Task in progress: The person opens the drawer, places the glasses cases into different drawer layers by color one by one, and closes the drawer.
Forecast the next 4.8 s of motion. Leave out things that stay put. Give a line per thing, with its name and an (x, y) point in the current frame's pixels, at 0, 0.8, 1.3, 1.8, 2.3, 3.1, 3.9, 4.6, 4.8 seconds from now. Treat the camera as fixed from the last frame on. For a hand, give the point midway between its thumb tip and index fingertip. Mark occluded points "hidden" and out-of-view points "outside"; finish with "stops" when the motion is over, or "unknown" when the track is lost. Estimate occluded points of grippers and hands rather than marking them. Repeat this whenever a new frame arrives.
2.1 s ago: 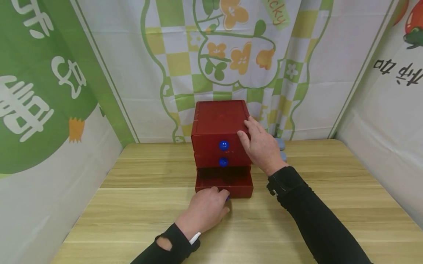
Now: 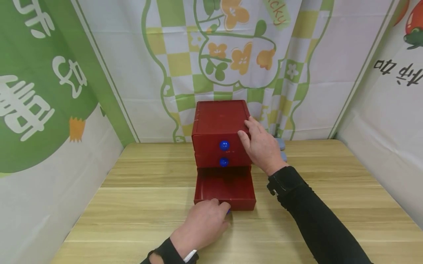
left hand: (221, 214) (220, 218) (219, 221) (219, 222) (218, 224) (219, 223) (220, 222) (223, 207) (221, 196)

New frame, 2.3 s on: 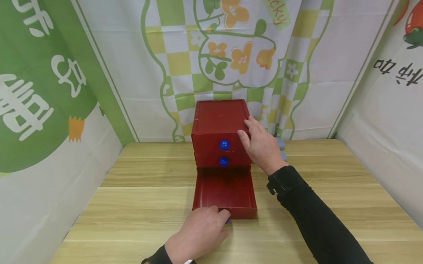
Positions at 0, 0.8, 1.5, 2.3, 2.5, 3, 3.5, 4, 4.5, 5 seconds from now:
left hand: (218, 223) (219, 222) (219, 222) (222, 206) (221, 195) (213, 171) (202, 153) (193, 135) (197, 131) (199, 132)

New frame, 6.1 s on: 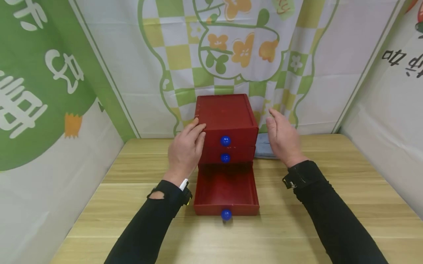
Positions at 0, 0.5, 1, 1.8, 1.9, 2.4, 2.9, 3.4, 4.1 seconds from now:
right hand: (262, 114) (270, 122) (259, 143) (255, 153) (255, 154) (256, 156) (258, 158) (259, 157) (260, 162)

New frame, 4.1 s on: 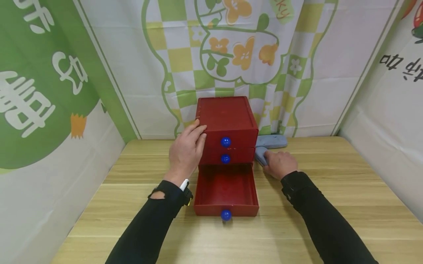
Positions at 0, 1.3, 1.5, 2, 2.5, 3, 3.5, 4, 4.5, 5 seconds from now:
blue-gray glasses case: (266, 160) (267, 164) (267, 164) (268, 160) (270, 157) (271, 161) (272, 169) (267, 174) (240, 177) (226, 178)
right hand: (260, 164) (260, 162) (260, 162) (260, 157) (262, 154) (262, 158) (263, 166) (258, 170) (234, 174) (221, 178)

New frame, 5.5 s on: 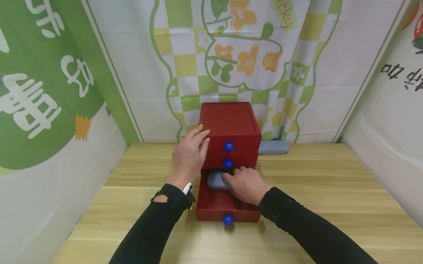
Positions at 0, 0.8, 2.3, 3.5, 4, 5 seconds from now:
right hand: (221, 181) (220, 181) (224, 185) (262, 164) (262, 157) (258, 153)

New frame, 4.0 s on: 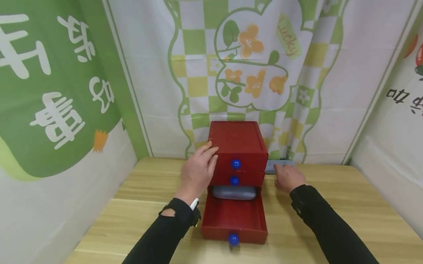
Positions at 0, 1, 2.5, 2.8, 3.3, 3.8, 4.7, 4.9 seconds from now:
blue-gray glasses case: (279, 165) (280, 165) (278, 169) (278, 172) (277, 175) (278, 181) (282, 181) (284, 179)

